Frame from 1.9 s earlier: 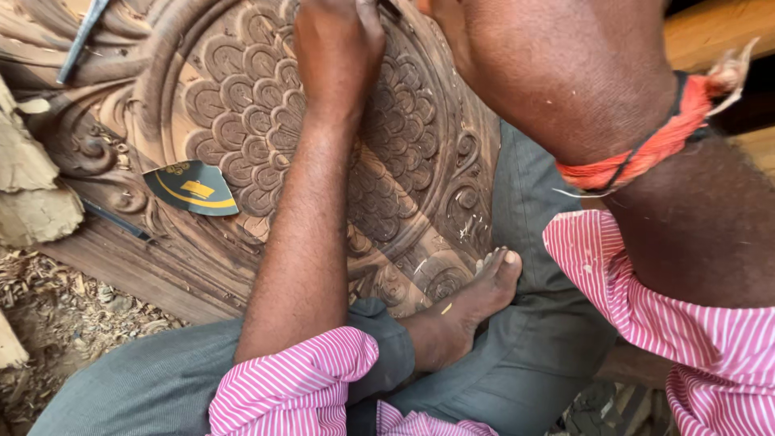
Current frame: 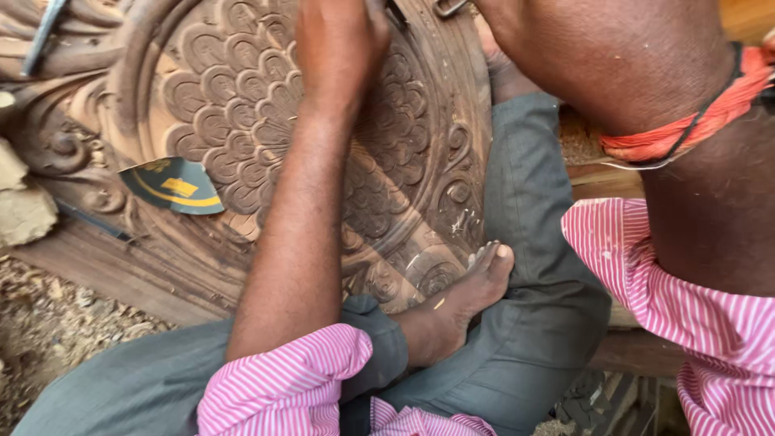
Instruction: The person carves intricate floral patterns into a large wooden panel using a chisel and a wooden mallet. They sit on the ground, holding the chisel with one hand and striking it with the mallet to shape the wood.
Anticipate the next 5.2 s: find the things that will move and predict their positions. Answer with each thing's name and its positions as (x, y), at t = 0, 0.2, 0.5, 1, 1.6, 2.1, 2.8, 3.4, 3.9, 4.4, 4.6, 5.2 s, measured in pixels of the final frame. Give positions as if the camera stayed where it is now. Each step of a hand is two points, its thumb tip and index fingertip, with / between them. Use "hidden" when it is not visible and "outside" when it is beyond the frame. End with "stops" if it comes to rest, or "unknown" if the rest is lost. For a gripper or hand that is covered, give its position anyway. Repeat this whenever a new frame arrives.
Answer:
dark wooden mallet bar: hidden hidden (467, 122) (437, 282) (454, 281) (450, 277) (445, 268) (438, 270) (437, 268) (428, 274) stops
thin dark carving chisel: (394, 12) (381, 19) (377, 22) (292, 92) (320, 244) hidden hidden outside outside (7, 176) (62, 190) (184, 220)
dark green and yellow card template: (173, 187) (173, 187) (173, 187) (173, 187) (173, 187) (160, 187) (140, 187) (12, 106) (82, 167) (93, 196) (105, 198) (298, 290)
left hand: outside (381, 14)/(364, 3) (394, 31)/(387, 15) (311, 98)/(307, 80) (339, 256)/(329, 226) (254, 229)/(244, 216) (124, 210)/(114, 184) (10, 139)/outside outside (73, 191)/outside (103, 206)/(57, 188) (299, 254)/(266, 242)

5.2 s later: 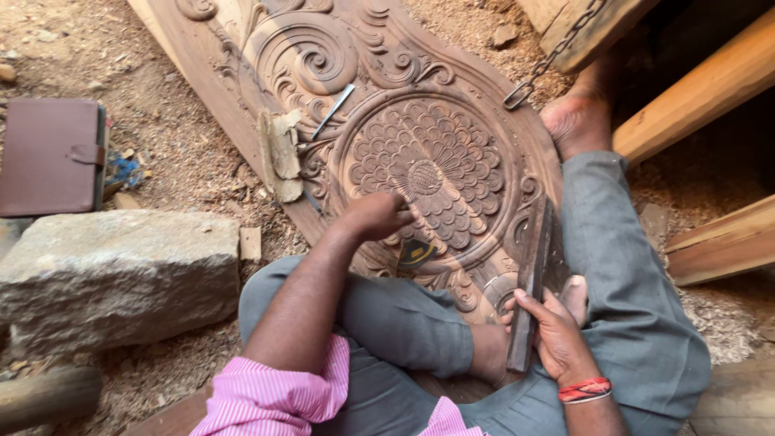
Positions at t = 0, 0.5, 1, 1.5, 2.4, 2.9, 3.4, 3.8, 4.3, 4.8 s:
dark wooden mallet bar: (530, 285) (531, 281) (533, 283) (539, 281) (536, 282) (535, 281) (537, 283) (543, 283) (668, 308) (744, 360)
thin dark carving chisel: (364, 184) (395, 206) (392, 209) (381, 219) (405, 196) (391, 187) (376, 178) (365, 172) hidden hidden
dark green and yellow card template: (414, 252) (418, 246) (418, 246) (418, 246) (418, 246) (416, 234) (323, 146) stops
left hand: (417, 218)/(403, 214) (405, 214)/(392, 212) (404, 216)/(389, 214) (408, 212)/(396, 218) (421, 212)/(411, 196) (413, 224)/(416, 215) (318, 126)/(315, 136) (375, 174)/(360, 173) (353, 161)/(347, 155) (414, 187)/(416, 183)
right hand: (521, 293)/(513, 289) (522, 290)/(517, 288) (524, 290)/(519, 289) (528, 285)/(520, 282) (526, 285)/(521, 284) (525, 287)/(520, 285) (528, 289)/(522, 287) (530, 289)/(526, 289) (633, 339)/(644, 325) (699, 379)/(712, 371)

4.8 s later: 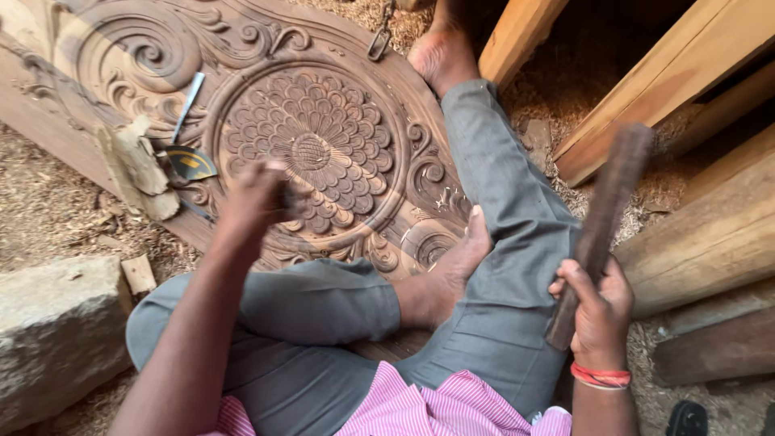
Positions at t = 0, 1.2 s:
left hand: (279, 170)/(285, 165) (319, 140)/(318, 140)
right hand: (572, 264)/(581, 254) (610, 290)/(620, 279)

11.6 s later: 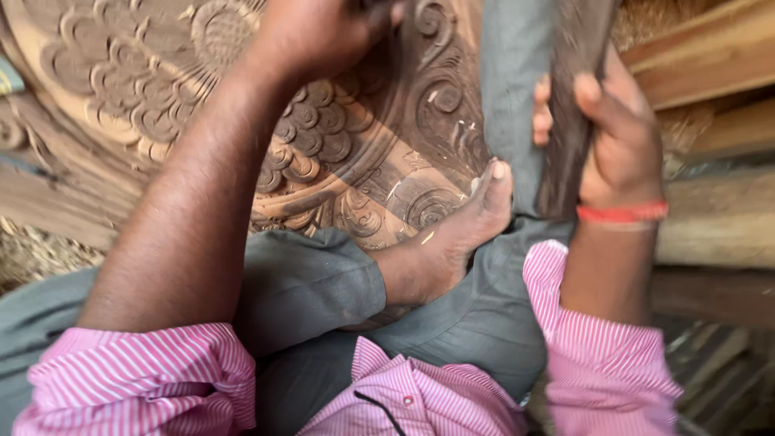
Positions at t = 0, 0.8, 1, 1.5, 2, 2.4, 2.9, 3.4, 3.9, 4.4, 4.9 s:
dark wooden mallet bar: (575, 85) (563, 102) (565, 105) (557, 98) (560, 99) (556, 98) (554, 100) (555, 99) (525, 108) (473, 37) outside
thin dark carving chisel: hidden (306, 194) (308, 200) (296, 162) (294, 172) (294, 173) (302, 183) (311, 195) (314, 36) outside outside
left hand: (389, 9)/(378, 9) (318, 194)/(313, 175) (320, 201)/(319, 184) (308, 155)/(303, 138) (311, 167)/(298, 148) (320, 178)/(300, 160) (319, 178)/(306, 163) (335, 183)/(311, 179) (336, 64)/(325, 27) outside outside
right hand: (583, 82)/(569, 27) (570, 80)/(553, 50) (567, 100)/(563, 41) (556, 106)/(547, 55) (563, 108)/(543, 67) (553, 112)/(541, 66) (547, 115)/(535, 75) (549, 114)/(536, 73) (539, 104)/(501, 125) (464, 83)/(482, 3) (424, 35)/outside

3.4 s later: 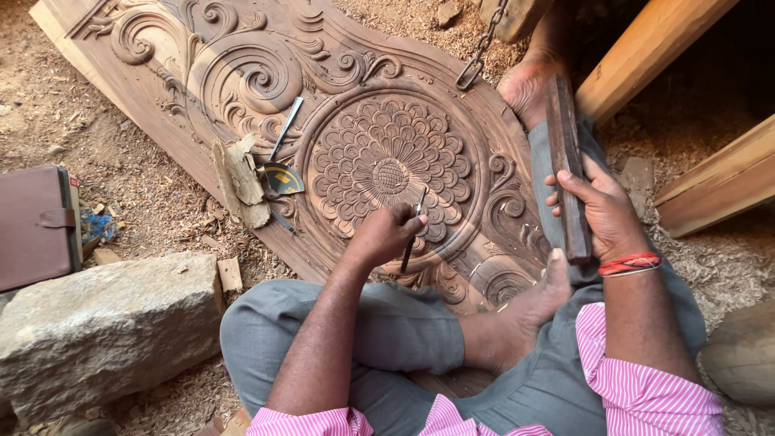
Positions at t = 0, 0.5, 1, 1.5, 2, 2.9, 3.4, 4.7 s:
dark wooden mallet bar: (568, 167) (558, 180) (509, 142) (489, 89) (464, 51) (465, 50) (459, 54) (458, 51)
thin dark carving chisel: (413, 230) (416, 137) (406, 58) (411, 58) (406, 58) (405, 55) (402, 55) (397, 58)
left hand: (426, 219)/(414, 225) (424, 146)/(422, 136) (420, 47)/(418, 50) (424, 46)/(424, 52) (423, 45)/(422, 52) (424, 40)/(420, 51) (423, 39)/(419, 49) (415, 41)/(412, 48)
right hand: (562, 174)/(555, 157) (566, 176)/(544, 194) (502, 162)/(516, 129) (466, 133)/(489, 97) (431, 94)/(467, 64) (433, 88)/(470, 59) (434, 84)/(466, 54) (439, 75)/(467, 47)

